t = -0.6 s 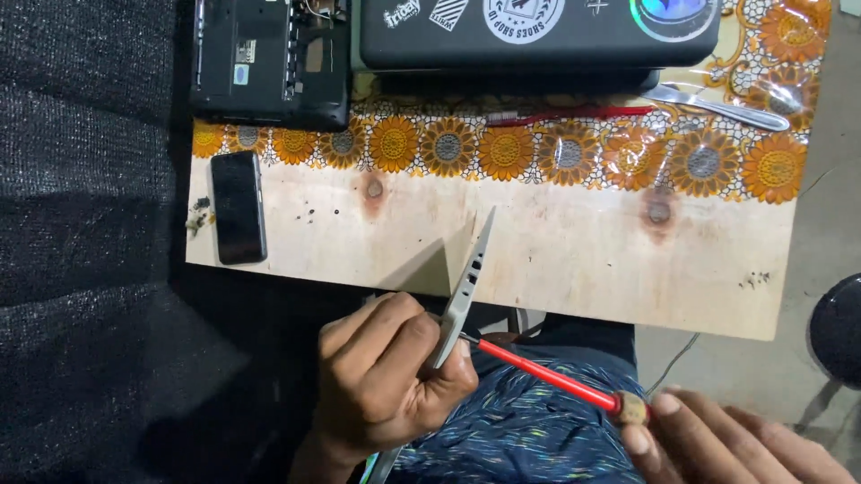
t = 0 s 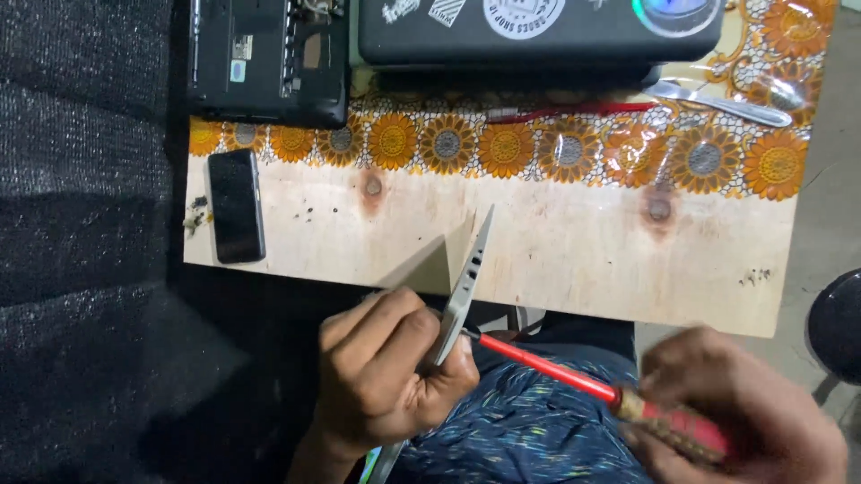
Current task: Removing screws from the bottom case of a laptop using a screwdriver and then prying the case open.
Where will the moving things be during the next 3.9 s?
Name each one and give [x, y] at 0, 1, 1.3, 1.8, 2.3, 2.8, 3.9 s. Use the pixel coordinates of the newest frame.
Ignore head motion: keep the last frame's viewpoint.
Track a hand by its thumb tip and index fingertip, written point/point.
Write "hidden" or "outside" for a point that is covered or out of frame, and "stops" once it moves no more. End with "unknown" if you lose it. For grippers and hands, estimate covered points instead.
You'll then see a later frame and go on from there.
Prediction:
thin silver laptop: [453, 316] [446, 314] [441, 313] [424, 319] [422, 377] [461, 388] [605, 339]
red screwdriver: [599, 391] [592, 389] [591, 388] [617, 382] [639, 307] [821, 398] hidden
left hand: [454, 327]/[427, 352] [446, 326]/[414, 352] [438, 334]/[411, 354] [428, 349]/[418, 315] [363, 468]/[380, 399] [261, 439]/[289, 366] [390, 389]/[422, 345]
right hand: [624, 430]/[634, 398] [622, 393]/[638, 395] [629, 417]/[606, 395] [603, 421]/[619, 391] [546, 327]/[583, 330] [639, 368]/[692, 378] [756, 302]/[755, 344]

